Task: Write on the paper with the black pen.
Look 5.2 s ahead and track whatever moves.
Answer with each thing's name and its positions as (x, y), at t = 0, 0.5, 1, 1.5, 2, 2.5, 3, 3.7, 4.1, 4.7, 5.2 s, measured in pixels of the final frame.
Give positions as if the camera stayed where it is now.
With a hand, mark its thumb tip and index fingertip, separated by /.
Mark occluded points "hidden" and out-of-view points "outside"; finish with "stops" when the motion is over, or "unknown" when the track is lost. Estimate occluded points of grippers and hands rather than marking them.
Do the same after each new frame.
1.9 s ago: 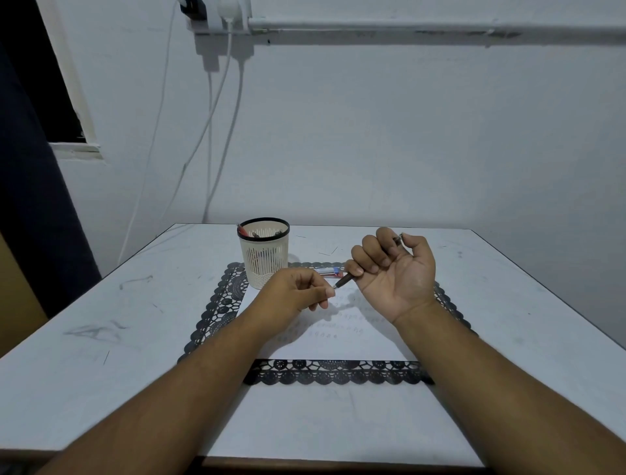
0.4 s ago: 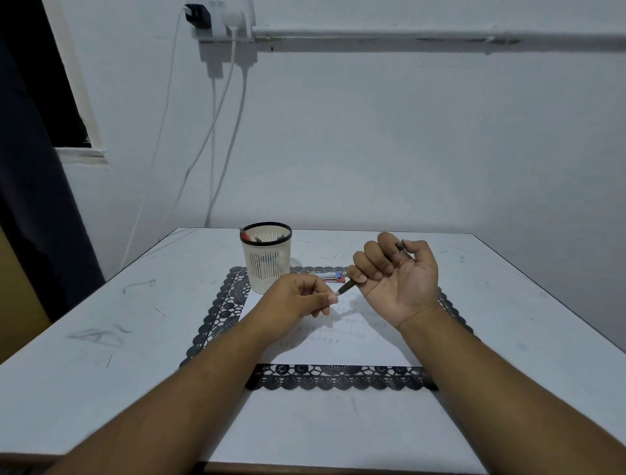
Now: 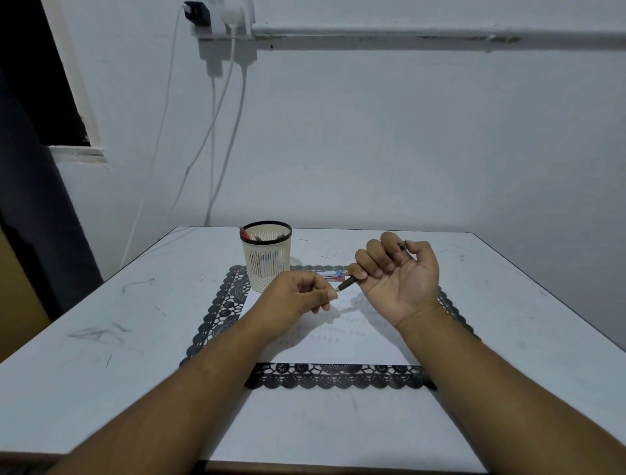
black mechanical pencil: (370, 267) (374, 262) (367, 259) (359, 281) (334, 304) (333, 307) (330, 310) (336, 305) stops
left hand: (333, 293)/(332, 299) (331, 289)/(333, 293) (319, 272)/(318, 282) (289, 290)/(280, 310) (289, 294)/(278, 313) stops
right hand: (399, 244)/(399, 259) (407, 241)/(400, 258) (360, 241)/(348, 259) (329, 302)/(325, 301) (308, 337)/(310, 332) (309, 337)/(312, 334) (308, 338)/(310, 336) (312, 335)/(319, 335) stops

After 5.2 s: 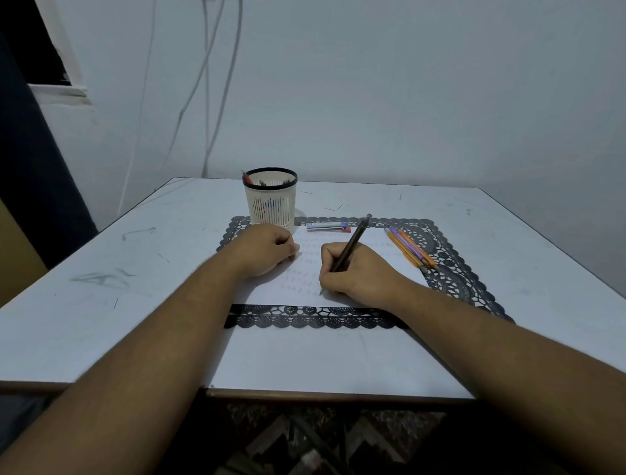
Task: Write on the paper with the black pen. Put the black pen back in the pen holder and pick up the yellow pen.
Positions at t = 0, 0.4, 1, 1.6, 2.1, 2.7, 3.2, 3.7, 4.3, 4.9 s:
black mechanical pencil: (347, 251) (350, 249) (359, 245) (365, 260) (364, 262) (386, 245) (396, 231) (392, 201) (302, 150) (290, 180)
left hand: (295, 244)/(287, 260) (295, 245)/(287, 262) (296, 245)/(288, 261) (297, 246)/(288, 261) (297, 246)/(288, 261) (296, 248)/(287, 263) (272, 197)/(271, 181) (290, 212)/(233, 171) (284, 222)/(248, 182) (282, 207)/(231, 167)
right hand: (323, 280)/(330, 279) (325, 278)/(334, 277) (332, 271)/(330, 267) (339, 283)/(344, 281) (339, 285)/(345, 283) (355, 261)/(361, 259) (373, 236)/(364, 234) (398, 196)/(388, 199) (313, 128)/(310, 120) (322, 170)/(318, 181)

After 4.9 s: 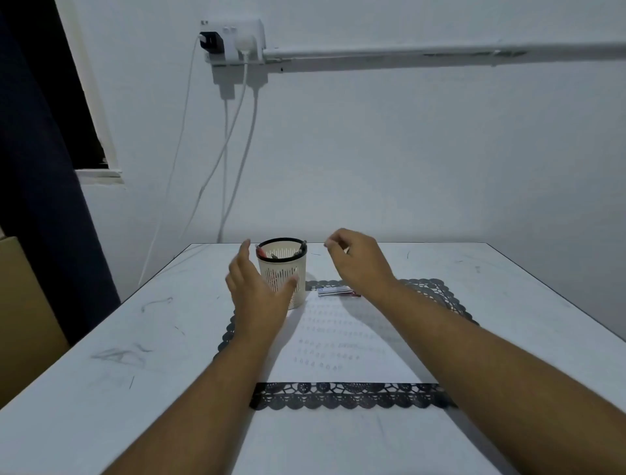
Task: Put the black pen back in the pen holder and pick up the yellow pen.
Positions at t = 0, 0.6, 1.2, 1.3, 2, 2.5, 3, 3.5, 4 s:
yellow mechanical pencil: hidden hidden (416, 316) (415, 316) (342, 333) stops
left hand: (294, 277)/(247, 243) (329, 313)/(315, 329) (326, 316)/(313, 332) (327, 316)/(314, 331) (338, 327)/(340, 328) (328, 328)/(331, 328) stops
right hand: (331, 242)/(328, 252) (365, 319)/(382, 331) (415, 319)/(430, 318) (414, 320)/(432, 317) (353, 325)/(353, 328) (368, 331)/(367, 332) (365, 322)/(366, 326) (371, 334)/(371, 334) (372, 331)/(374, 335)

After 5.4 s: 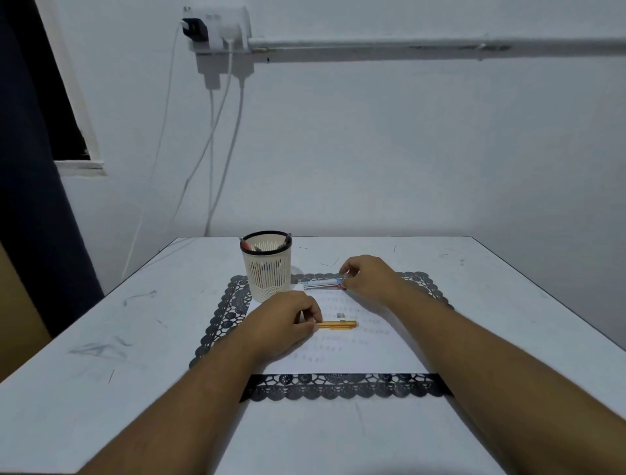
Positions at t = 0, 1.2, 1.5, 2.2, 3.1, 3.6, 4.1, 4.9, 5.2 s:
lead refill case with blue cap: (324, 283) (316, 286) (314, 284) (315, 284) (311, 281) stops
left hand: (314, 322)/(321, 321) (316, 296)/(318, 279) (313, 293)/(314, 278) (313, 294)/(314, 280) (315, 286)/(317, 269) (315, 287)/(312, 280) (314, 292)/(313, 282) stops
right hand: (343, 281)/(341, 281) (332, 280)/(329, 282) (332, 282)/(328, 283) (332, 278)/(329, 284) (330, 287)/(327, 287) (330, 289)/(325, 289) (332, 280)/(332, 283) (331, 281)/(332, 279) (335, 276)/(336, 276)

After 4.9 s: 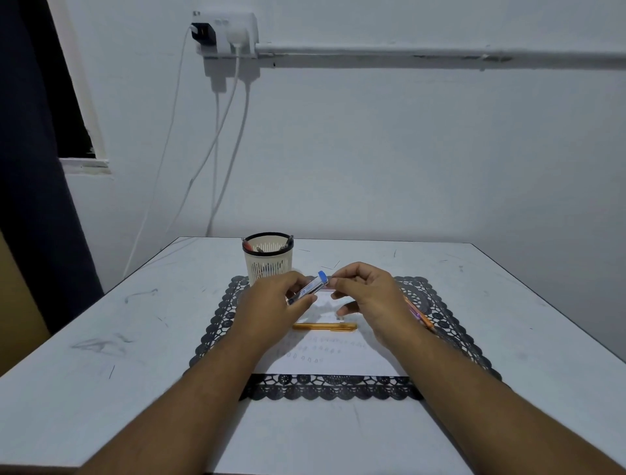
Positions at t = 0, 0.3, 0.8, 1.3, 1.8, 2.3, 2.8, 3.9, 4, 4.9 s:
lead refill case with blue cap: (310, 287) (310, 287) (312, 288) (312, 288) (312, 287) (315, 291) (307, 282) (307, 283) (309, 283) (333, 282)
left hand: (315, 295)/(313, 286) (315, 295)/(314, 285) (315, 296)/(314, 285) (316, 295)/(314, 285) (316, 295)/(314, 286) (321, 299)/(316, 286) (315, 287)/(306, 276) (314, 288)/(312, 270) (315, 288)/(314, 271) (324, 280)/(328, 282)
right hand: (332, 284)/(332, 282) (335, 279)/(337, 279) (336, 279)/(335, 274) (339, 277)/(334, 273) (336, 277)/(336, 277) (337, 275)/(336, 270) (370, 256)/(372, 251) (363, 260)/(364, 255) (363, 261)/(364, 255) (392, 256)/(391, 251)

